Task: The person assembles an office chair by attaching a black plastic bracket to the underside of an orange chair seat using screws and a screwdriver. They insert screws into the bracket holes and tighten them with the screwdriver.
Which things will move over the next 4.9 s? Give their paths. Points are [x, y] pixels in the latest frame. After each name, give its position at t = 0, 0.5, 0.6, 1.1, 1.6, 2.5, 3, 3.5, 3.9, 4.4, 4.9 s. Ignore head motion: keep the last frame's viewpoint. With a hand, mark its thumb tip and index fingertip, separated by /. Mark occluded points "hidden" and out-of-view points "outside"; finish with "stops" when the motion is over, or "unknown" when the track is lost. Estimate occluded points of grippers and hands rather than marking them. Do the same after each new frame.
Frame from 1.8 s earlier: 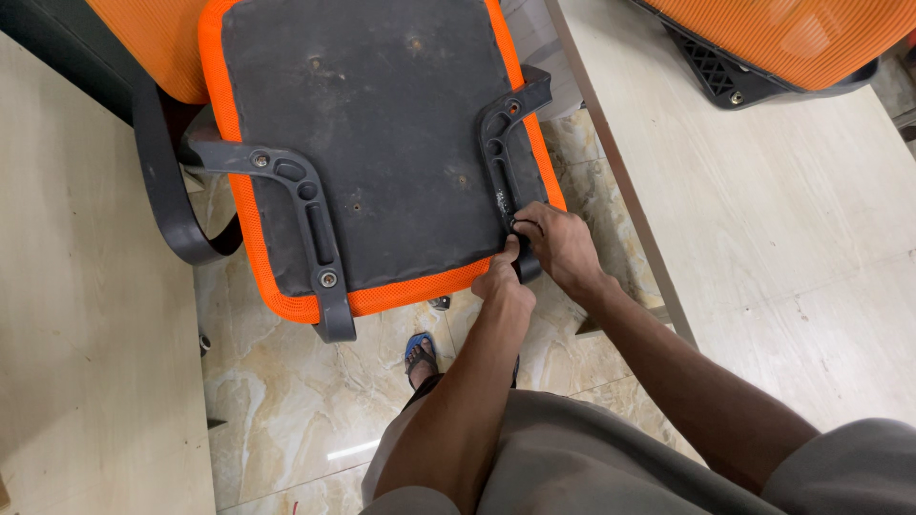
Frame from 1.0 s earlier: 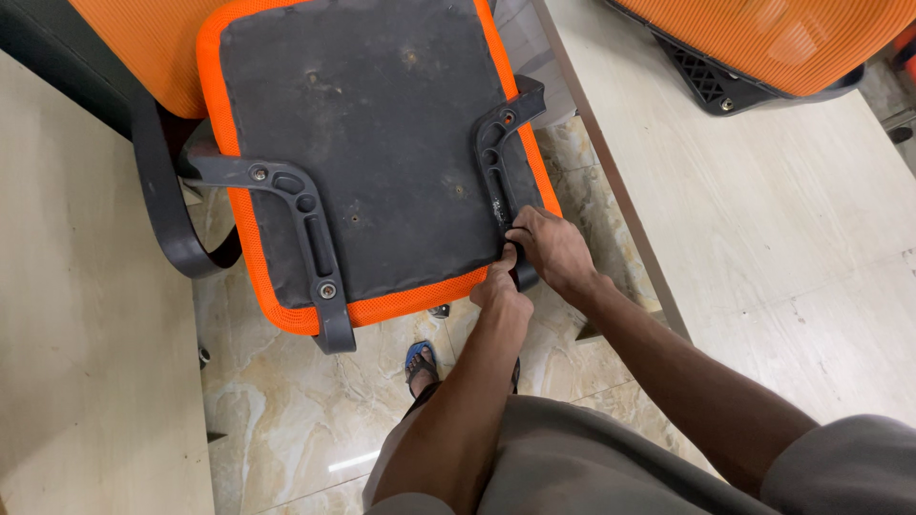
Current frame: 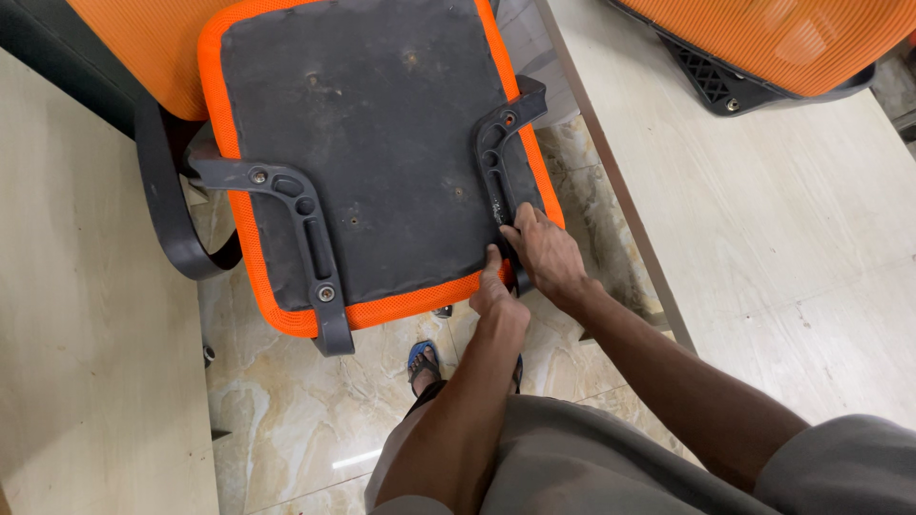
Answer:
left hand: [493, 245]/[494, 258] [483, 241]/[483, 248] stops
right hand: [504, 228]/[527, 232] [508, 230]/[519, 229] [506, 232]/[521, 231] [500, 234]/[521, 223] [498, 235]/[523, 217] [514, 237]/[511, 225] [498, 229]/[519, 224] [521, 238]/[516, 216] [516, 237]/[512, 223] [500, 230]/[530, 237] [508, 236]/[518, 223]

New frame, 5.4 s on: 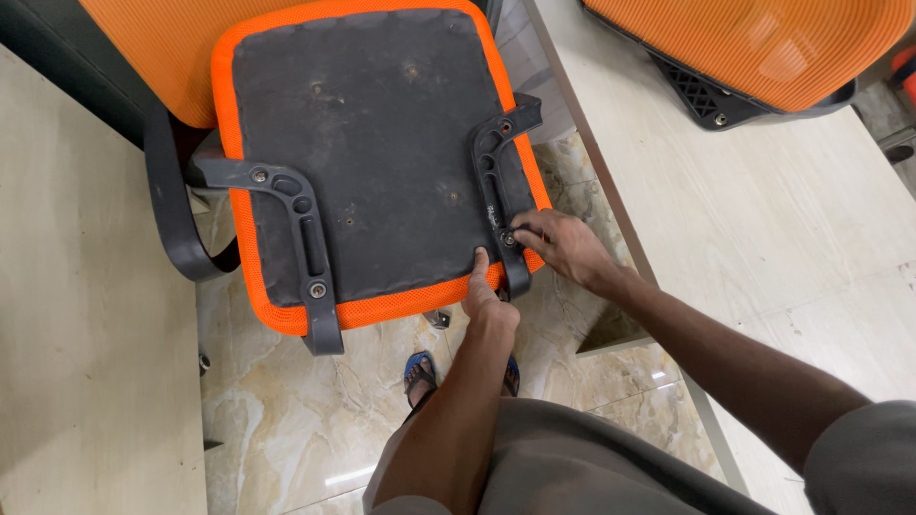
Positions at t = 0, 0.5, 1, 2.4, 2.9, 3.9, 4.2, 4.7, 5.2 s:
left hand: [481, 248]/[475, 257] [479, 249]/[477, 259] [476, 249]/[479, 260] [519, 257]/[470, 271] [511, 260]/[467, 280] stops
right hand: [514, 236]/[512, 224] [511, 248]/[514, 235] [507, 249]/[517, 234] [502, 241]/[522, 241] [506, 243]/[507, 236] [511, 246]/[503, 232] [506, 241]/[511, 236] stops

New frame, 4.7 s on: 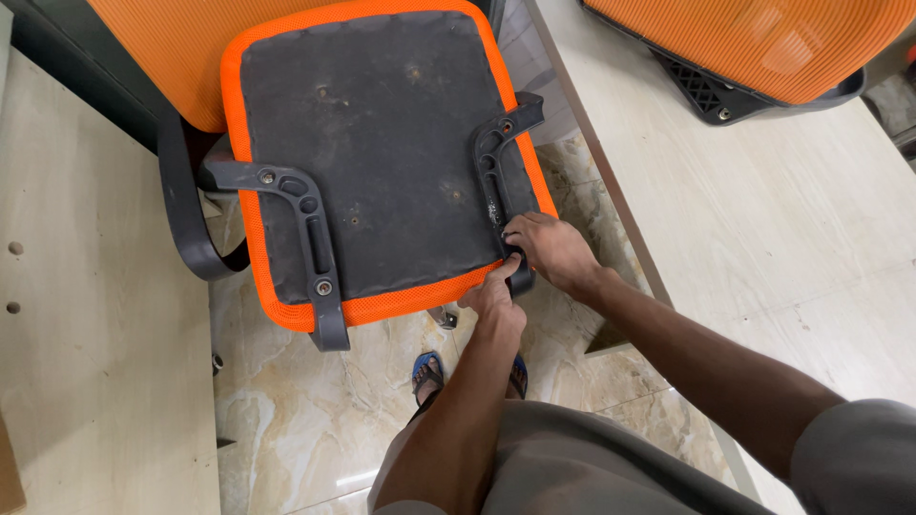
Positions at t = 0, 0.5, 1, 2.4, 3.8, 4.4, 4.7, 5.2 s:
left hand: [516, 255]/[475, 278] [516, 257]/[477, 281] [516, 256]/[474, 279] [516, 255]/[484, 259] [513, 257]/[476, 275] stops
right hand: [508, 240]/[507, 232] [510, 242]/[514, 234] [508, 243]/[504, 239] [502, 239]/[526, 234] [501, 238]/[524, 236] [505, 245]/[525, 235] [503, 239]/[516, 235] [513, 237]/[511, 233]

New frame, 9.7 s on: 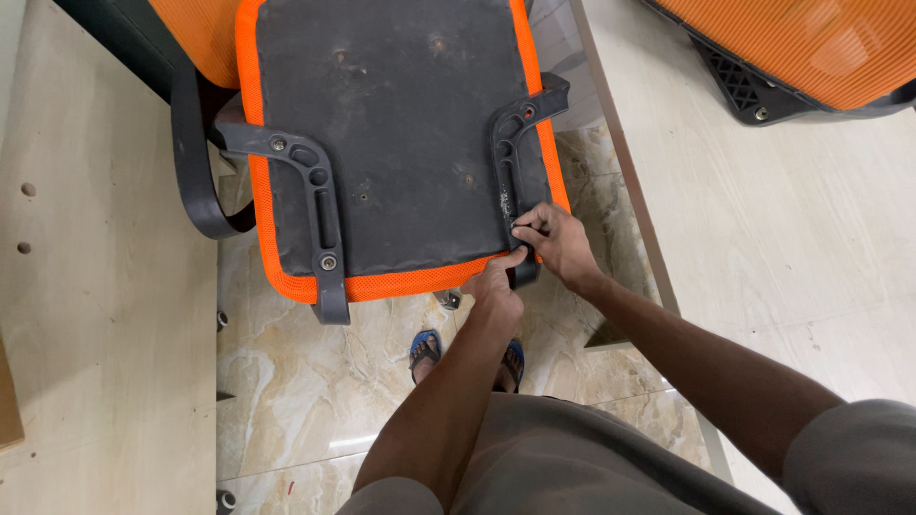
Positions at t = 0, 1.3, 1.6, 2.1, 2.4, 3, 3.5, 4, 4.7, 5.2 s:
orange chair seat with black underside: [395, 130] [398, 133] [398, 133] [398, 133] [397, 134] [397, 133] [394, 127] [401, 124] [414, 103] [410, 105]
left hand: [523, 249]/[481, 269] [521, 249]/[482, 267] [523, 252]/[481, 273] [524, 251]/[480, 272] [522, 254]/[483, 273] [515, 248]/[492, 262] [505, 240]/[503, 252] [526, 184]/[520, 195] [515, 111]/[506, 90] [512, 121]/[512, 99]
right hand: [517, 233]/[523, 228] [518, 239]/[523, 229] [517, 236]/[527, 235] [520, 238]/[525, 223] [516, 233]/[526, 227] [530, 245]/[554, 217] [573, 209]/[561, 221] [576, 200]/[565, 223] [565, 172]/[547, 194] [564, 175]/[542, 202]

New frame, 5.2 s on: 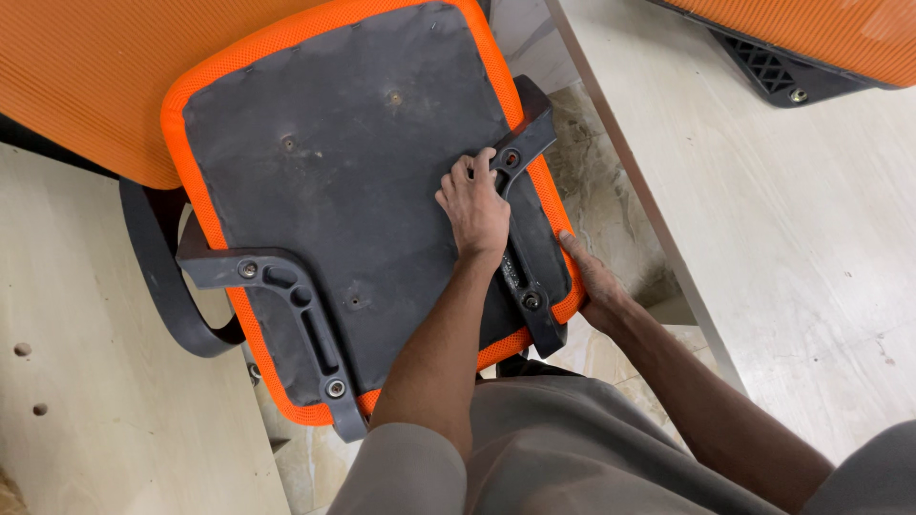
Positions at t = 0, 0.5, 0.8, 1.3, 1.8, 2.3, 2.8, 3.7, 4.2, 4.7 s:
orange chair seat with black underside: [369, 209] [375, 208] [372, 209] [368, 202] [370, 197] [376, 193] [387, 185] [365, 177] stops
left hand: [494, 176]/[489, 151] [498, 181]/[496, 159] [498, 182]/[495, 157] [497, 177]/[488, 145] [499, 180]/[479, 151] [487, 208]/[482, 204] [460, 231]/[455, 226] [498, 242]/[497, 237] [681, 252]/[669, 246] outside
right hand: [567, 235]/[544, 252] [565, 235]/[549, 245] [570, 234]/[554, 248] [577, 227]/[551, 238] [586, 230]/[554, 240] [589, 233]/[570, 233] [597, 248]/[582, 246] [604, 255]/[589, 260] [680, 271]/[664, 280] outside

